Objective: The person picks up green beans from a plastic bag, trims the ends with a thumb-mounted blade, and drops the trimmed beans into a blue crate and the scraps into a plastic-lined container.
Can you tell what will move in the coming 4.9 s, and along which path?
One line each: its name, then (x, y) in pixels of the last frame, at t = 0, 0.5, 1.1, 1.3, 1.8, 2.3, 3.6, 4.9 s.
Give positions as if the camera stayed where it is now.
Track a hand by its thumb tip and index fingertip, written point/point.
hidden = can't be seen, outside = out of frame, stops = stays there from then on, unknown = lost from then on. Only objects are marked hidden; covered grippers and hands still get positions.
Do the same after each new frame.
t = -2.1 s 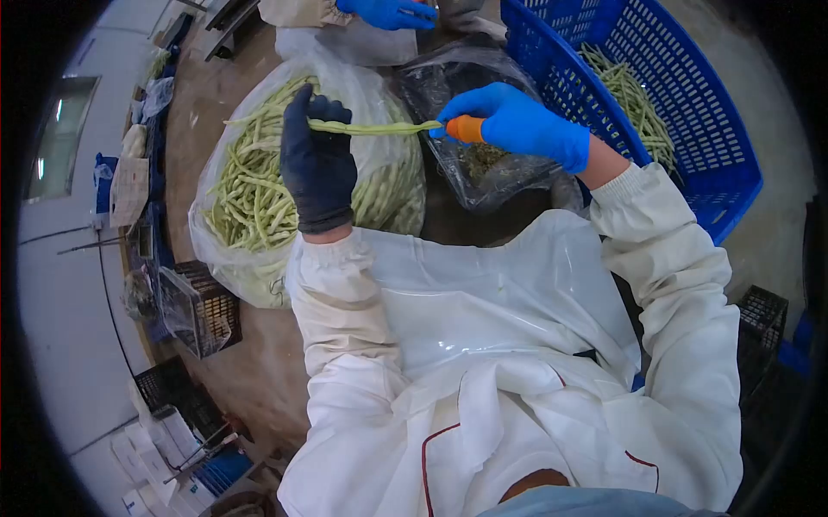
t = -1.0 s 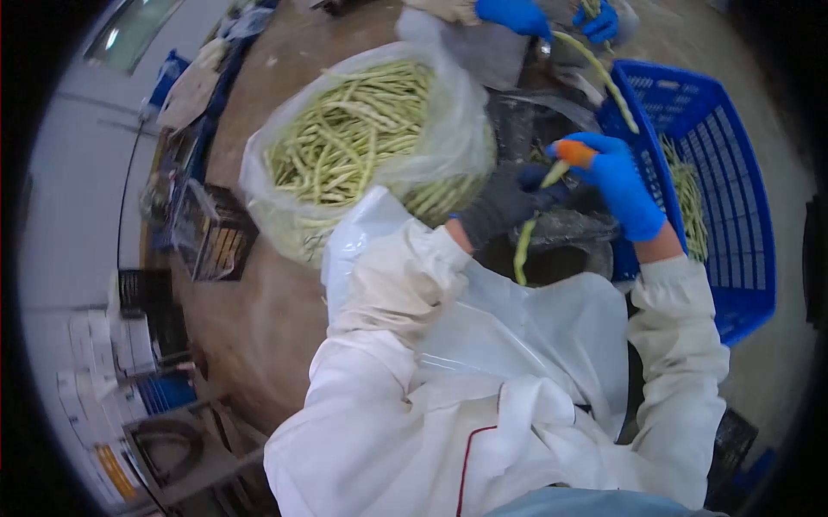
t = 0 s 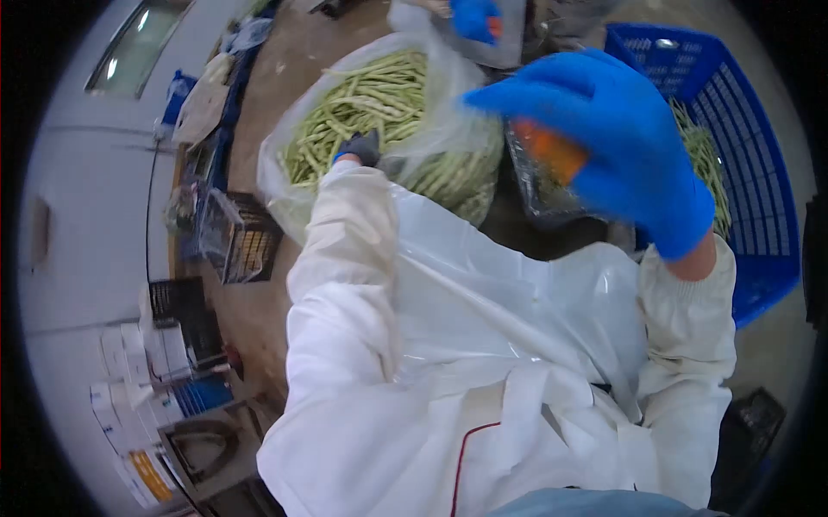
bunch of green beans: hidden hidden hidden (417, 143) (408, 138) (330, 144) (298, 118) (518, 138)
left hand: (373, 144)/(372, 130) (387, 133)/(372, 127) (418, 159)/(412, 141) (410, 162)/(410, 154) (404, 162)/(397, 139) (351, 149)/(319, 142) (317, 129)/(296, 119) (540, 168)/(553, 157)
right hand: (550, 125)/(488, 97) (657, 161)/(637, 102) (586, 85)/(554, 57) (591, 91)/(565, 69) (612, 121)/(594, 104) (628, 131)/(615, 116) (616, 145)/(608, 139) (538, 160)/(522, 135)

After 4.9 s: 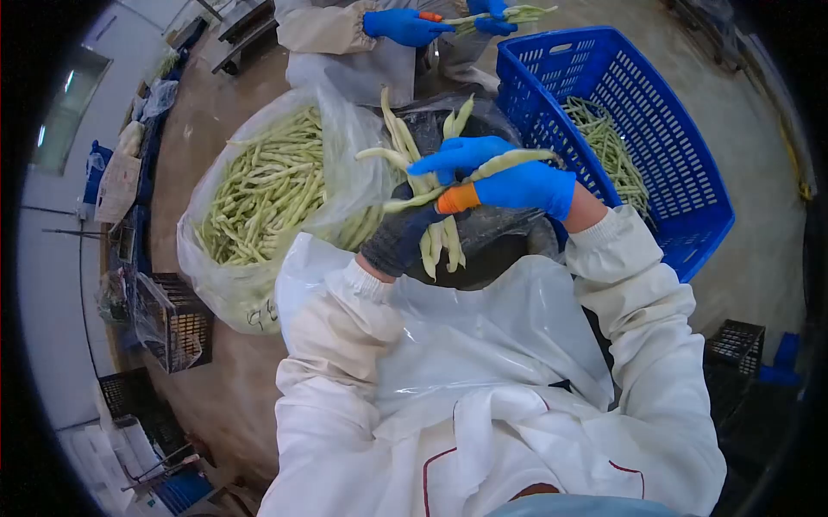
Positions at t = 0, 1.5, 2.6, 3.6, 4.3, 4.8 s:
bunch of green beans: (422, 185) (406, 176) (409, 175) (323, 161) (328, 159) (405, 167)
left hand: (448, 209)/(459, 194) (418, 174)/(433, 159) (440, 186)/(430, 176) (334, 148)/(333, 133) (331, 145)/(329, 126) (436, 179)/(421, 169)
right hand: (445, 204)/(425, 183) (477, 178)/(458, 175) (468, 174)/(454, 156) (501, 156)/(499, 153) (450, 165)/(438, 159) (468, 164)/(453, 152)

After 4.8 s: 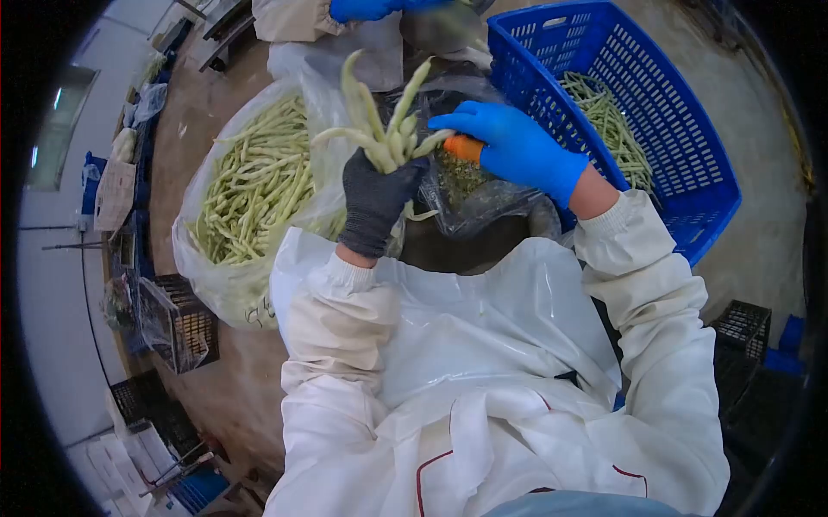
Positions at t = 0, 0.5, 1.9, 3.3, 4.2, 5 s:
bunch of green beans: (391, 153) (395, 157) (404, 166) (377, 154) (404, 167) (354, 156)
left hand: (425, 164)/(409, 154) (418, 164)/(410, 146) (433, 180)/(432, 163) (409, 169)/(389, 150) (439, 178)/(435, 166) (385, 148)/(390, 131)
right hand: (457, 146)/(440, 133) (462, 134)/(452, 133) (461, 159)/(446, 148) (461, 154)/(450, 142) (444, 158)/(442, 152) (445, 151)/(440, 154)

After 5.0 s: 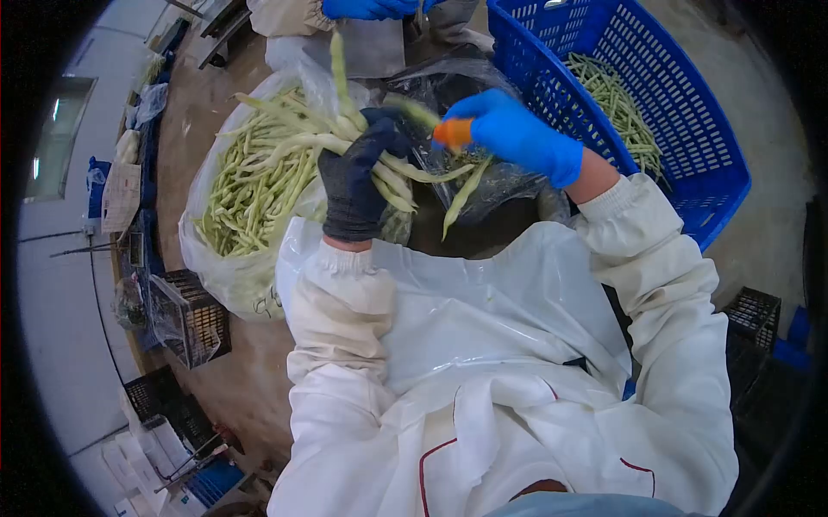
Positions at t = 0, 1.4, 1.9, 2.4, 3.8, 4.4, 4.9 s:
bunch of green beans: (352, 142) (410, 156) (388, 143) (306, 147) (322, 143) (353, 144) (371, 155)
left hand: (383, 132)/(387, 115) (447, 167)/(444, 149) (424, 152)/(413, 134) (326, 131)/(326, 115) (347, 135)/(337, 113) (384, 146)/(382, 127) (421, 180)/(422, 125)
right hand: (445, 133)/(441, 136) (467, 122)/(450, 110) (450, 131)/(440, 125) (432, 136)/(417, 114) (463, 124)/(458, 125) (429, 129)/(404, 109) (472, 119)/(445, 102)

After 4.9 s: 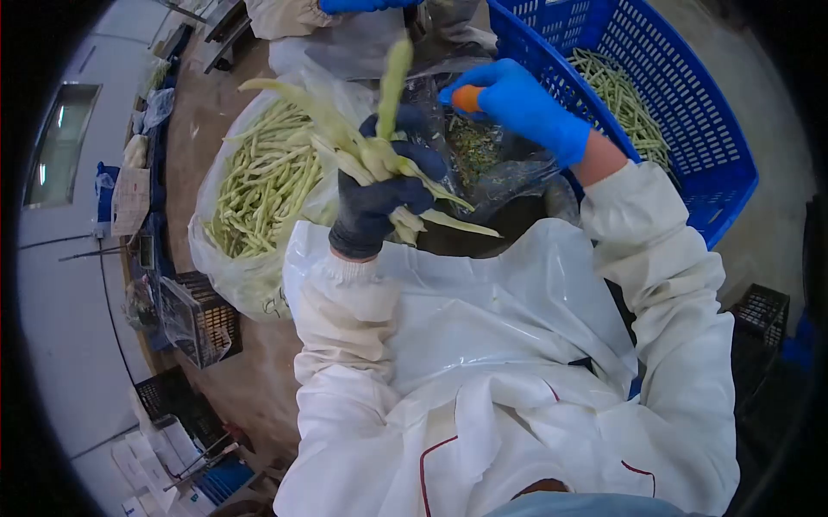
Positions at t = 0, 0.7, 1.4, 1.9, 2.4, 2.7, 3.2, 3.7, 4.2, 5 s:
bunch of green beans: (371, 158) (376, 143) (402, 151) (297, 154) (298, 156) (280, 154) (320, 148) (368, 149) (289, 168) (373, 147)
single green bean: hidden hidden hidden (360, 125) (354, 131) (386, 122) (418, 120) (385, 130) (346, 143) (555, 24)
left hand: (421, 182)/(421, 126) (404, 142)/(398, 123) (431, 154)/(422, 144) (296, 139)/(294, 117) (281, 144)/(284, 119) (313, 133)/(303, 127) (363, 139)/(354, 119) (403, 159)/(392, 130) (293, 165)/(294, 131) (406, 147)/(399, 127)
right hand: (472, 119)/(446, 102) (514, 38)/(495, 36) (452, 131)/(440, 121) (509, 92)/(515, 86) (445, 153)/(420, 143) (482, 122)/(461, 100) (485, 109)/(478, 107) (460, 133)/(454, 132) (455, 130)/(429, 91) (550, 30)/(539, 25)

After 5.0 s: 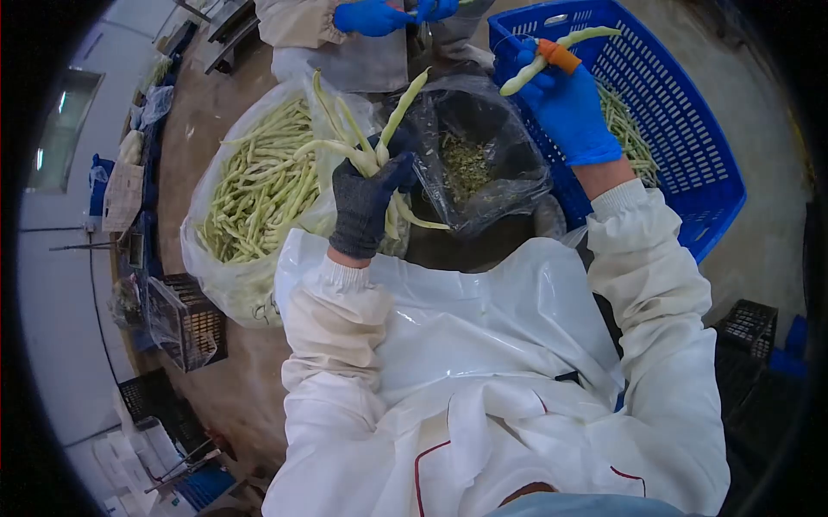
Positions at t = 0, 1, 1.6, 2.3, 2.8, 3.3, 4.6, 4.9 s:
bunch of green beans: (371, 160) (406, 156) (406, 157) (394, 156) (414, 183) (371, 160) (390, 170) (376, 167)
single green bean: (554, 49) (474, 116) (659, 55) hidden hidden hidden hidden hidden
left hand: (403, 162)/(398, 142) (440, 160)/(434, 153) (436, 159)/(436, 154) (414, 166)/(411, 154) (438, 207)/(456, 188) (385, 147)/(389, 122) (424, 172)/(420, 162) (406, 168)/(406, 158)
right hand: (548, 54)/(539, 49) (451, 133)/(450, 143) (640, 38)/(624, 24) (505, 146)/(486, 139) (461, 161)/(447, 170) (470, 200)/(462, 197) (487, 90)/(487, 83) (575, 24)/(569, 26)

